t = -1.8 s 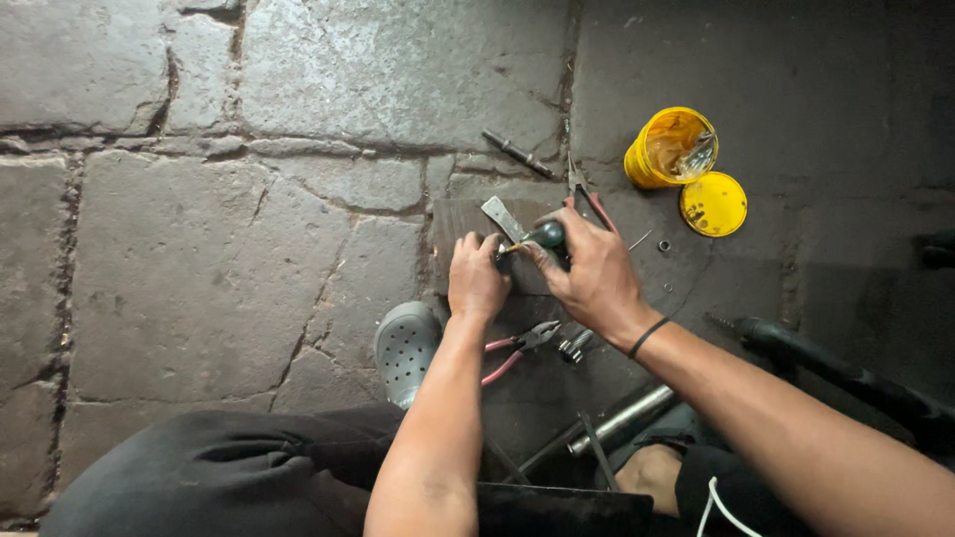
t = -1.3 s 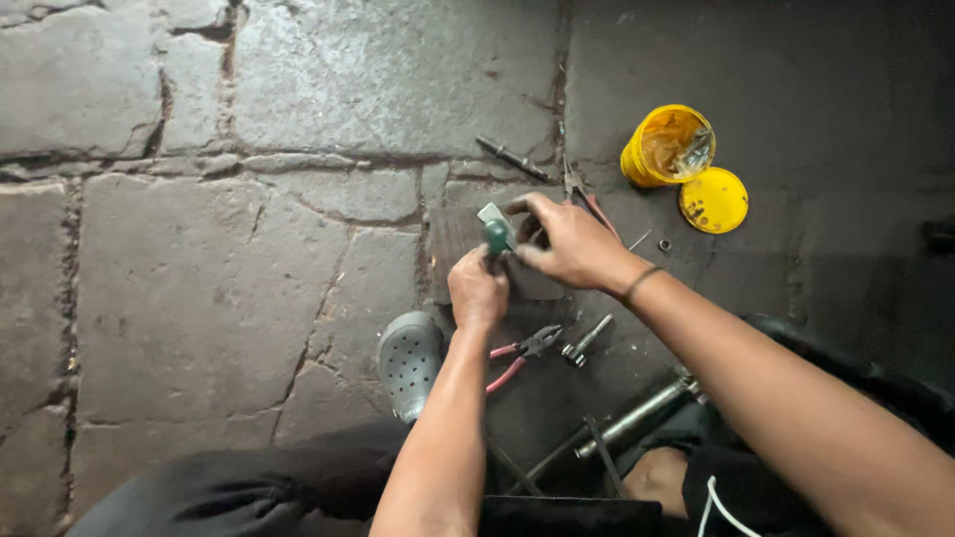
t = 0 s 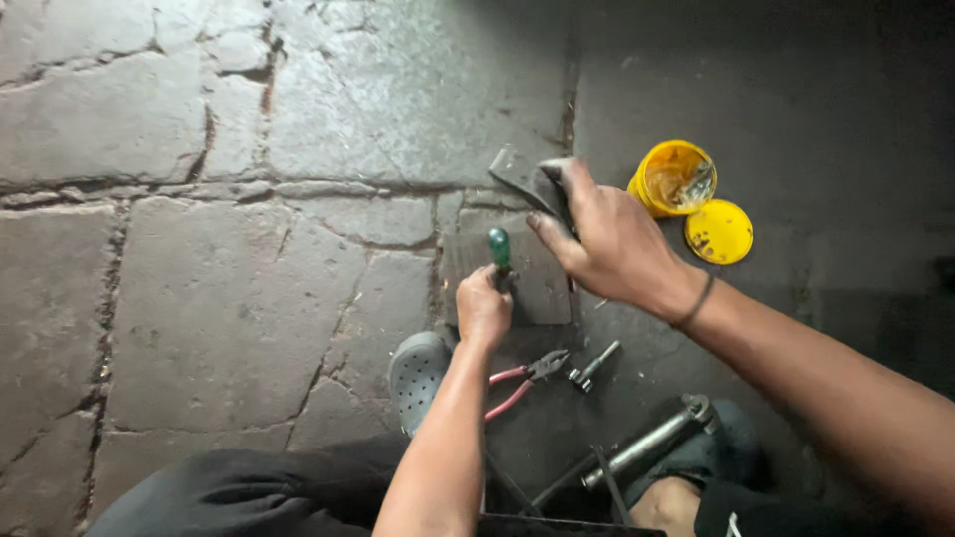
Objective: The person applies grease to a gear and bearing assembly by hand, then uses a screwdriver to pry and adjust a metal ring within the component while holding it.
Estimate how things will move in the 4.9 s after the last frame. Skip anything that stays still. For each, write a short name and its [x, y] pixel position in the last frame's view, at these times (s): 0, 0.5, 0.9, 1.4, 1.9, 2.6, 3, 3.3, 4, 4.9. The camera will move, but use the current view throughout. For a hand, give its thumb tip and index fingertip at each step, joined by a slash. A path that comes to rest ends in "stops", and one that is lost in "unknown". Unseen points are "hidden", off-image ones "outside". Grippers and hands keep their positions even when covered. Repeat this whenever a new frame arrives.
green-handled screwdriver: [500, 251] [508, 248] [454, 247] [469, 254] [480, 249] [483, 258] [441, 234] [441, 240] [417, 260] [466, 250]
flat metal bar: [533, 185] [498, 214] [567, 188] [552, 193] [500, 259] [550, 182] [551, 194] [555, 189] [541, 305] [541, 309]
steel gear and bearing assembly: [504, 280] [504, 275] [500, 284] [504, 284] [500, 281] [500, 284] [498, 292] [499, 289] [491, 298] [507, 299]
left hand: [502, 283]/[507, 267] [506, 280]/[507, 264] [506, 270]/[505, 266] [504, 279]/[507, 269] [505, 287]/[504, 273] [503, 282]/[501, 277] [493, 273]/[493, 270] [490, 269]/[487, 268] [480, 276]/[483, 279] [503, 277]/[500, 275]
right hand: [541, 222]/[556, 180] [515, 262]/[505, 190] [561, 197]/[559, 151] [539, 213]/[544, 154] [511, 286]/[479, 222] [548, 207]/[548, 143] [542, 219]/[536, 158] [547, 217]/[545, 158] [525, 318]/[522, 320] [523, 317]/[521, 318]

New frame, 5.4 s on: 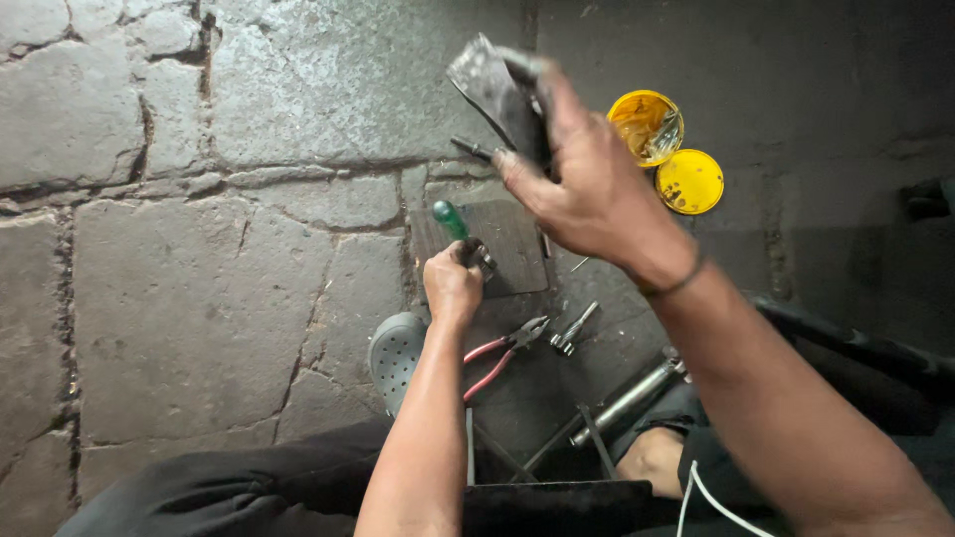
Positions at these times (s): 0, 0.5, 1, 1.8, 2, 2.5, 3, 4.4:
green-handled screwdriver: [452, 225] [461, 234] [469, 242] [428, 254] [488, 284] [555, 249] [712, 268] [721, 316]
flat metal bar: [501, 101] [437, 208] [467, 217] [500, 246] [498, 251] [491, 266] stops
steel gear and bearing assembly: [477, 261] [478, 264] [480, 261] [476, 270] [473, 268] [474, 266] [498, 209] [488, 193]
left hand: [473, 262]/[476, 241] [485, 262]/[481, 246] [473, 264]/[475, 249] [468, 249]/[459, 254] [468, 274]/[466, 243] [494, 266]/[447, 257] [516, 209]/[521, 185] [523, 216]/[434, 63]
right hand: [507, 164]/[517, 76] [463, 240]/[430, 173] [474, 231]/[441, 176] [492, 264]/[505, 240] [485, 231]/[480, 255] [547, 263]/[531, 234] [740, 309]/[705, 237] [765, 360]/[714, 288]

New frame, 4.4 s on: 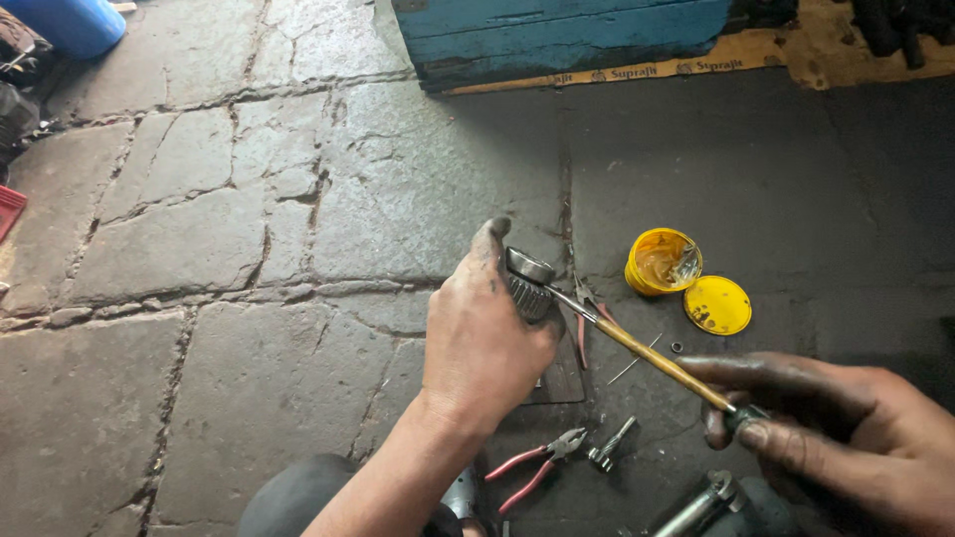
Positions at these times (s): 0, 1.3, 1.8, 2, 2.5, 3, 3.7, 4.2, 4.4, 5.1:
green-handled screwdriver: [716, 401] [748, 397] [736, 411] [727, 411] [727, 417] [724, 424] [716, 425] [696, 423] [685, 429] [728, 420]
left hand: [547, 307]/[495, 218] [572, 344]/[542, 289] [540, 315]/[505, 256] [542, 315]/[502, 257] [536, 309]/[499, 253] [532, 314]/[508, 256] [530, 312]/[500, 262] [536, 307]/[499, 253] [538, 312]/[499, 255] [542, 333]/[505, 277]
right hand: [755, 440]/[710, 379] [784, 428]/[731, 369] [778, 442]/[728, 386] [768, 446]/[720, 393] [772, 458]/[715, 398] [763, 456]/[720, 406] [757, 463]/[715, 412] [742, 461]/[701, 410] [716, 473]/[686, 421] [765, 452]/[718, 400]

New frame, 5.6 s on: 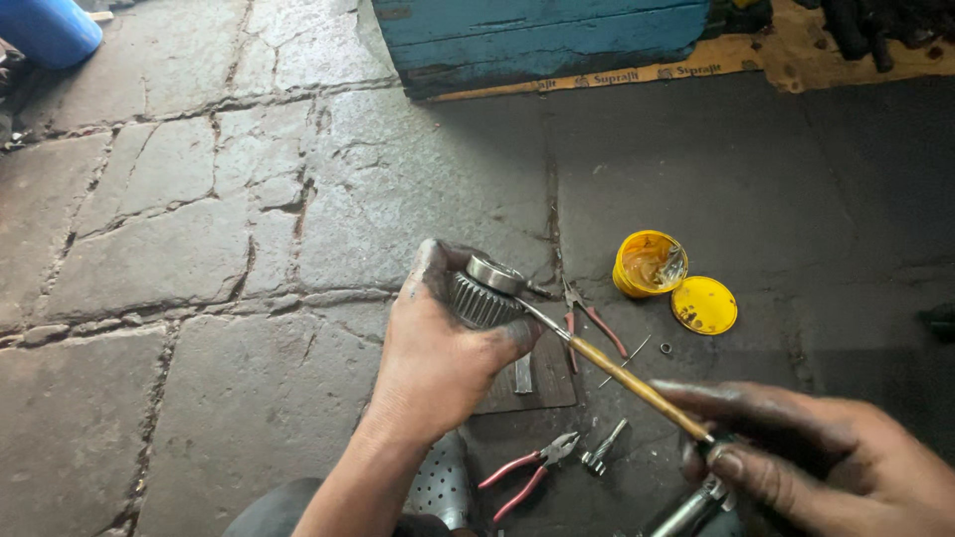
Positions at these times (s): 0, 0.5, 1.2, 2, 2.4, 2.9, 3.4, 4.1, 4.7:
green-handled screwdriver: [686, 422] [729, 396] [732, 404] [717, 420] [715, 420] [716, 422] [721, 421] [693, 419] [687, 413]
steel gear and bearing assembly: [483, 298] [491, 323] [490, 310] [491, 315] [487, 310] [493, 311] [488, 310] [473, 300] [489, 305]
left hand: [527, 331]/[490, 274] [516, 352]/[529, 269] [531, 348]/[522, 271] [531, 359]/[518, 283] [531, 346]/[515, 276] [536, 359]/[512, 279] [533, 346]/[514, 271] [526, 327]/[502, 258] [523, 324]/[470, 212]
right hand: [731, 467]/[692, 412] [779, 429]/[730, 379] [785, 424]/[729, 380] [767, 454]/[715, 405] [763, 453]/[715, 403] [770, 458]/[731, 407] [771, 460]/[713, 401] [740, 456]/[701, 402] [736, 444]/[700, 403]

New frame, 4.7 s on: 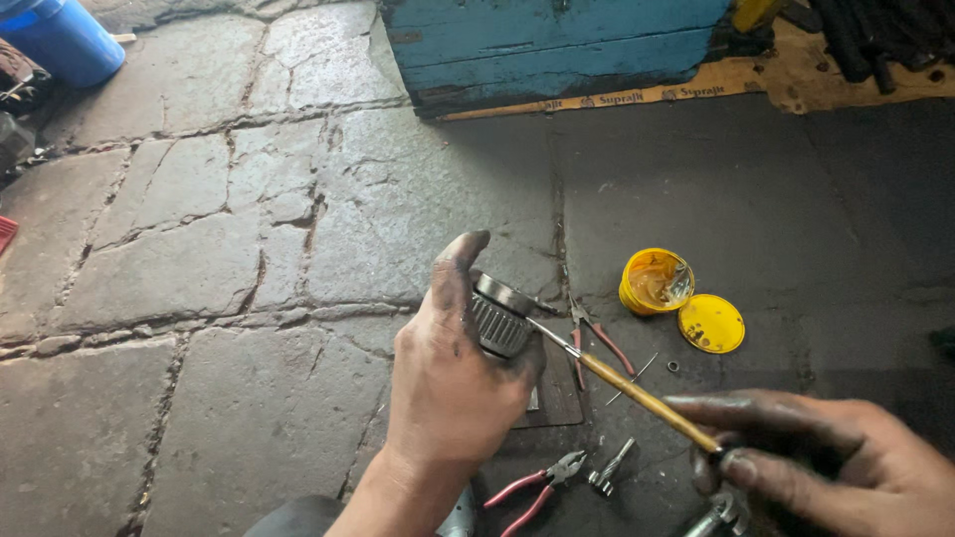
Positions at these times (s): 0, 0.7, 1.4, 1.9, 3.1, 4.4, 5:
green-handled screwdriver: [692, 431] [726, 354] [695, 372] [673, 437] hidden hidden hidden
steel gear and bearing assembly: [497, 321] [467, 332] [492, 355] [524, 345] [634, 388] [623, 382] [656, 385]
left hand: [530, 340]/[479, 230] [443, 267]/[487, 285] [478, 288]/[494, 304] [579, 371]/[530, 320] [608, 328]/[595, 344] [641, 355]/[568, 346] [606, 325]/[622, 348]
right hand: [742, 464]/[706, 422] [762, 392]/[739, 336] [717, 412]/[702, 348] [688, 446]/[668, 426] [670, 428]/[658, 367] [667, 411]/[652, 382] [675, 435]/[695, 349]

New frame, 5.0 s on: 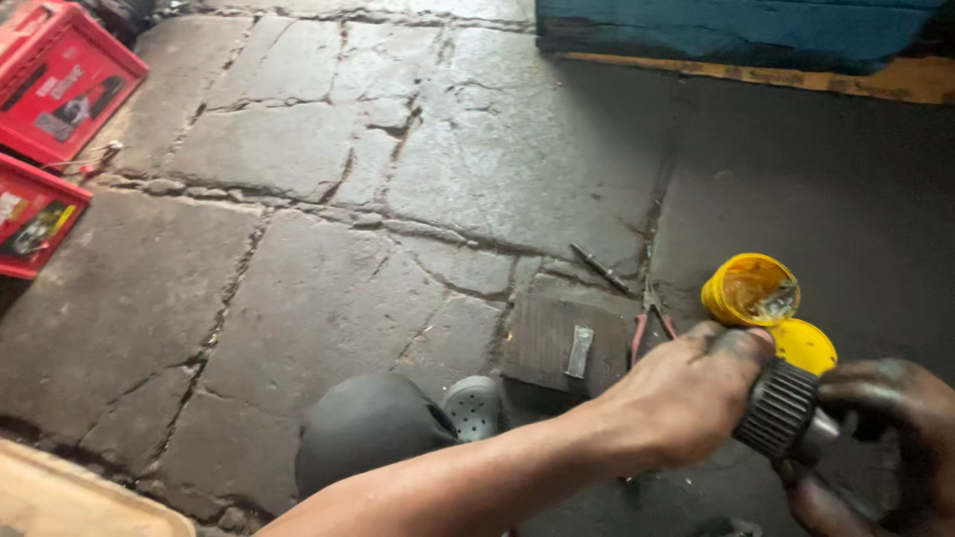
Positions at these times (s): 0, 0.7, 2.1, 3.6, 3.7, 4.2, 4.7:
steel gear and bearing assembly: [780, 409] [782, 427] [758, 406] [763, 403] [770, 398] [750, 325] [745, 310]
left hand: [757, 330]/[748, 359] [773, 345]/[736, 343] [741, 335]/[737, 366] [745, 332]/[711, 336] [753, 324]/[710, 317] [733, 254]/[737, 295] [728, 248]/[723, 283]
right hand: [778, 464]/[839, 386] [785, 472]/[839, 402] [791, 485]/[830, 412] [797, 456]/[834, 387] [797, 438]/[823, 383] [801, 326]/[764, 326] [802, 313]/[772, 322]

